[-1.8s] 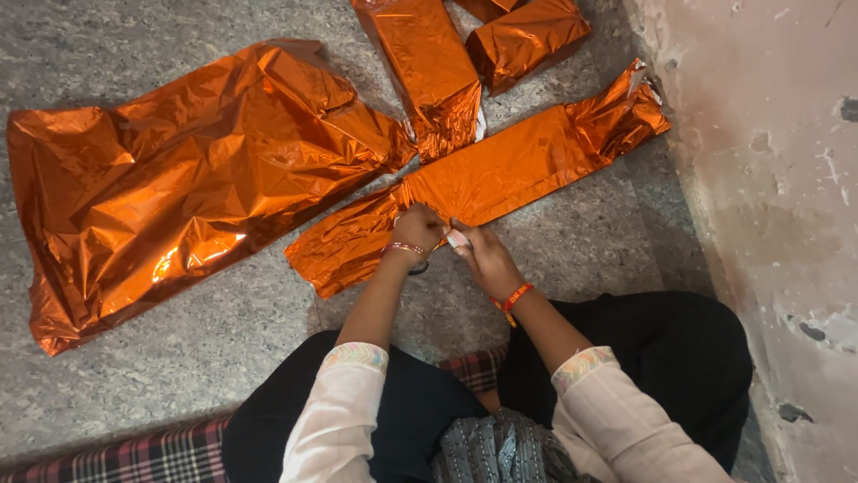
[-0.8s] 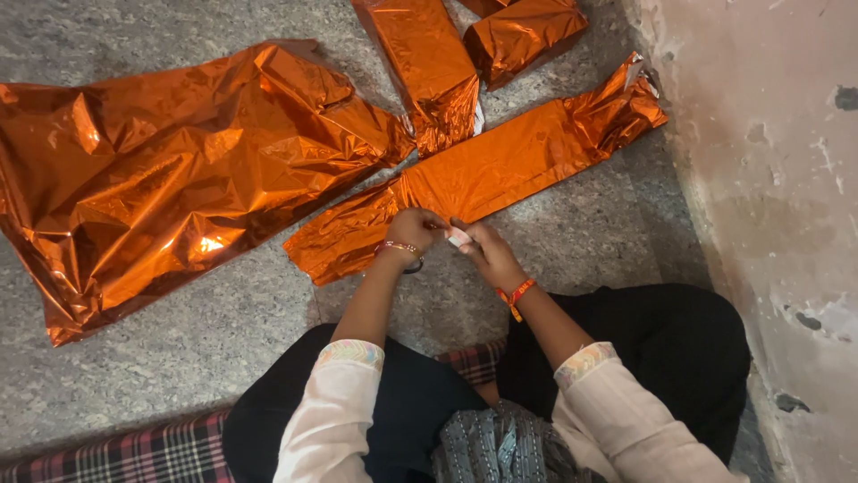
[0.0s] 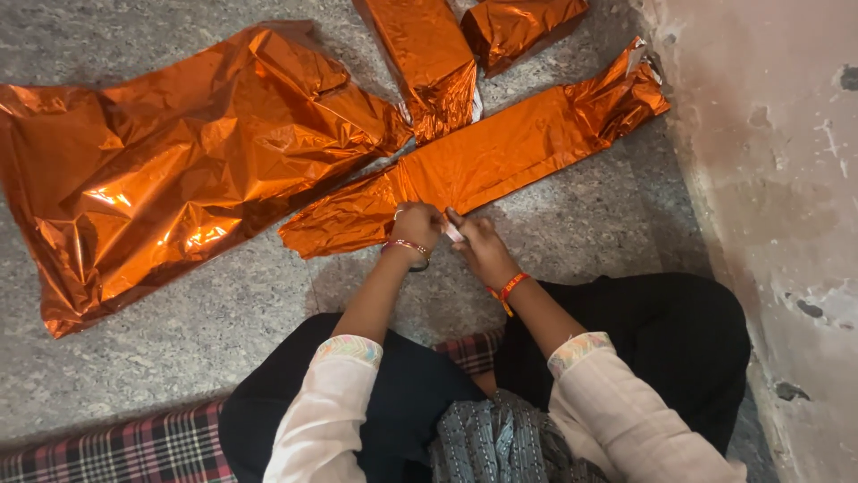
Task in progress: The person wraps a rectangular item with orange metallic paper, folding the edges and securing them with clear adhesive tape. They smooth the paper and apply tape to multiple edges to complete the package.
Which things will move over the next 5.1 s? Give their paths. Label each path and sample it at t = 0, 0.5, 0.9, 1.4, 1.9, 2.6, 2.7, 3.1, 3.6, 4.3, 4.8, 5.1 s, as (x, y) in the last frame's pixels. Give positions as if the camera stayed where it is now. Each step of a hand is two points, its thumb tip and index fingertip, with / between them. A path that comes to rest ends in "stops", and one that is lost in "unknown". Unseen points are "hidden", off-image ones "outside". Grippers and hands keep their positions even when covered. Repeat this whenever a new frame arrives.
left hand: (438, 223)/(441, 225) (439, 227)/(438, 224) (439, 219)/(439, 222) (435, 205)/(434, 200) (440, 212)/(432, 201) (437, 219)/(434, 200) (433, 218)/(431, 195) (434, 209)/(423, 195) (424, 199)/(421, 191) (449, 236)/(443, 246) (461, 249)/(446, 245) (461, 254)/(443, 244)
right hand: (456, 245)/(452, 217) (454, 246)/(449, 218) (453, 244)/(460, 233) (451, 227)/(460, 225) (450, 229)/(457, 215) (447, 247)/(442, 224) (447, 246)/(443, 224) (443, 249)/(442, 220) (441, 259)/(452, 219) (491, 247)/(496, 218) (490, 250)/(489, 222) (486, 235)/(494, 227)

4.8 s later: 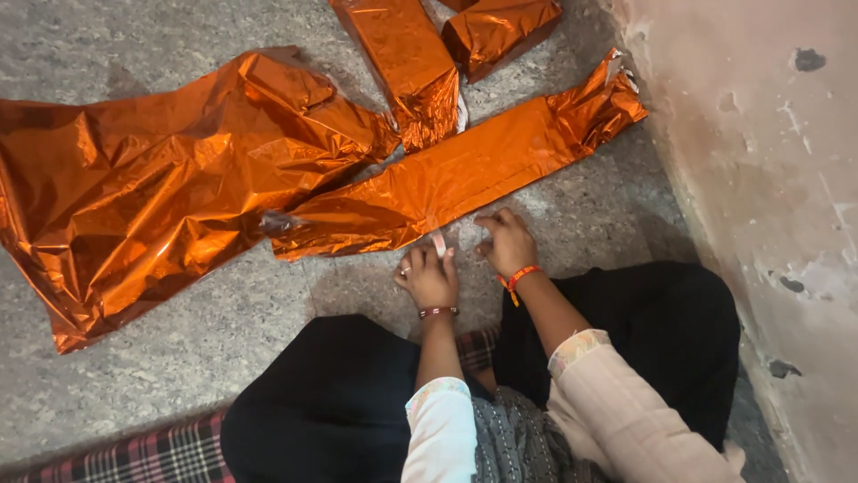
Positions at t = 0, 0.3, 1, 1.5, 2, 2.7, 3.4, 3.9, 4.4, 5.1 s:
small roll of clear tape: (438, 244) (438, 246) (439, 246) (439, 246) (441, 247) (441, 252) (436, 249) (487, 229) (540, 208) (540, 208)
left hand: (452, 250)/(437, 247) (452, 255)/(434, 247) (450, 253)/(437, 250) (447, 254)/(438, 251) (444, 256)/(436, 248) (442, 262)/(437, 252) (433, 250)/(431, 247) (439, 248)/(427, 237) (427, 238)/(425, 243) (370, 221)/(357, 222)
right hand: (480, 249)/(477, 222) (475, 235)/(482, 226) (447, 233)/(451, 227) (449, 236)/(454, 231) (494, 216)/(496, 211) (437, 225)/(434, 215) (444, 264)/(438, 244) (525, 216)/(532, 209) (481, 217)/(477, 188) (468, 227)/(462, 203)

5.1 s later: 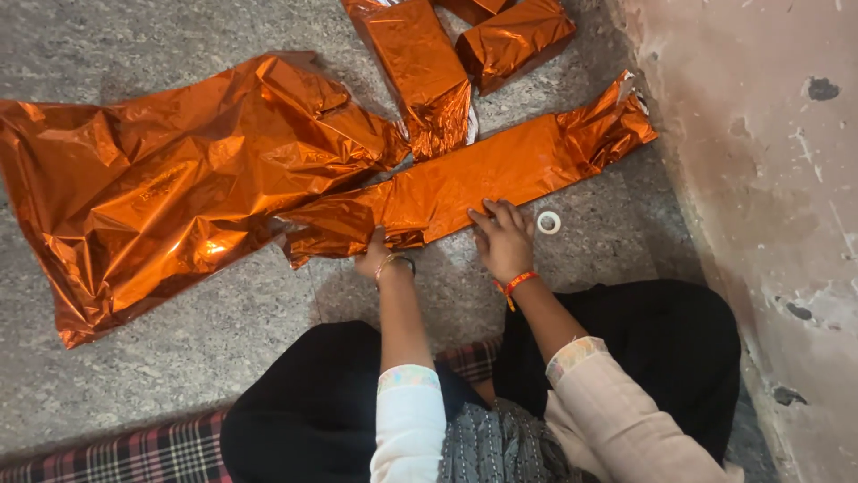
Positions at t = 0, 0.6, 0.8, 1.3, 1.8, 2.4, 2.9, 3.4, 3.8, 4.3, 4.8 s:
long box wrapped in orange foil: (476, 181) (471, 184) (472, 182) (469, 180) (476, 183) (477, 182) (476, 181) (480, 177) (480, 175) (479, 174) (500, 172)
strip of clear tape: hidden hidden hidden hidden hidden hidden hidden (206, 223) (274, 186) (401, 210) (441, 237)
left hand: (379, 227)/(367, 227) (294, 254)/(286, 257) (267, 260)/(276, 252) (195, 227)/(253, 234) (118, 255)/(124, 256) (274, 258)/(271, 250) (45, 300)/(46, 287) (183, 232)/(191, 238) (253, 211)/(281, 182) (373, 212)/(367, 190) (431, 241)/(430, 179)
right hand: (477, 236)/(472, 213) (477, 230)/(464, 218) (477, 229)/(464, 217) (474, 228)/(464, 218) (475, 231)/(467, 217) (476, 231)/(469, 217) (474, 227)/(467, 213) (473, 229)/(469, 210) (473, 228)/(470, 211) (451, 235)/(466, 200) (423, 249)/(416, 238)

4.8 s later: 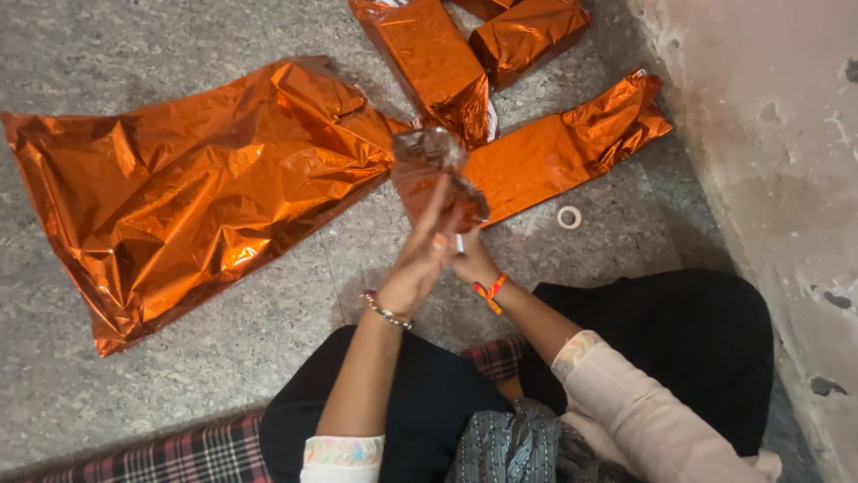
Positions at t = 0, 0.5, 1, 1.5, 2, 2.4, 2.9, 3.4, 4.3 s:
long box wrapped in orange foil: (512, 170) (518, 170) (514, 163) (496, 154) (500, 150) (500, 149) (503, 153) stops
strip of clear tape: (452, 239) (424, 191) (441, 223) (447, 234) (442, 217) (450, 217) (458, 221) (457, 226) (486, 229)
left hand: (440, 243)/(439, 181) (402, 201)/(405, 195) (422, 222)/(424, 211) (432, 232)/(423, 203) (425, 218)/(424, 194) (436, 220)/(437, 200) (446, 227)/(450, 209) (443, 225)/(450, 212) (456, 246)/(428, 200)
right hand: (437, 250)/(430, 239) (456, 228)/(448, 234) (468, 224)/(449, 226) (480, 222)/(466, 221) (496, 205)/(511, 190) (499, 215)/(515, 201) (497, 215)/(470, 208) (487, 219)/(480, 220) (501, 242)/(495, 246)

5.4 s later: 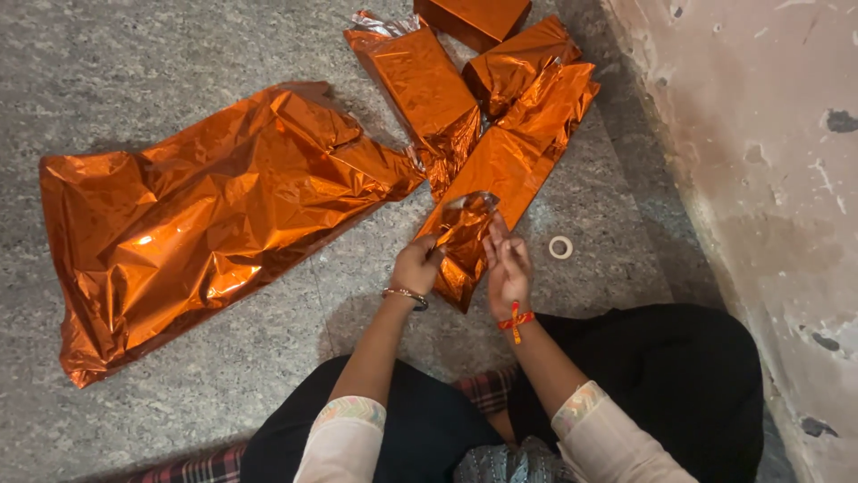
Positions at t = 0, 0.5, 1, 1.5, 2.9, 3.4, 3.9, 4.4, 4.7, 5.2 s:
long box wrapped in orange foil: (499, 181) (503, 180) (499, 184) (489, 185) (486, 188) (483, 193) (486, 196) (488, 190) stops
left hand: (442, 249)/(440, 242) (445, 242)/(440, 232) (420, 231)/(417, 224) (401, 225)/(395, 213) (439, 249)/(426, 233) (428, 239)/(415, 236) (444, 237)/(423, 212) (443, 234)/(426, 222) (444, 235)/(430, 222) (442, 228)/(419, 203)
right hand: (504, 241)/(505, 248) (521, 235)/(513, 236) (519, 231)/(514, 229) (475, 247)/(474, 255) (489, 245)/(486, 248) (519, 240)/(512, 242) (483, 248)/(474, 248) (475, 257)/(472, 264) (484, 252)/(479, 253) (500, 240)/(492, 241)

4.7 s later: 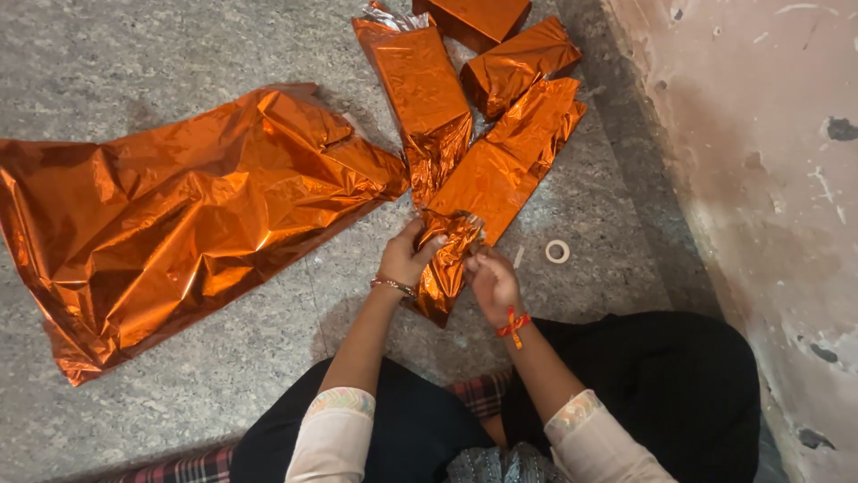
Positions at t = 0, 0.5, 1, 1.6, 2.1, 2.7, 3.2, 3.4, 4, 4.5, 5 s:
left hand: (444, 239)/(429, 225) (441, 232)/(419, 206) (458, 238)/(440, 223) (453, 237)/(428, 214) (447, 236)/(407, 193) (450, 234)/(408, 191) (449, 236)/(409, 193) (450, 236)/(411, 194) (450, 236)/(410, 194) (450, 237)/(410, 195) (458, 232)/(420, 221)
right hand: (482, 257)/(478, 258) (499, 245)/(490, 246) (502, 239)/(496, 233) (517, 233)/(510, 236) (557, 229)/(555, 231) (556, 205)/(561, 210) (560, 206)/(560, 210) (558, 207)/(558, 208) (549, 203)/(550, 203) (583, 188)/(597, 176) (487, 238)/(495, 239)

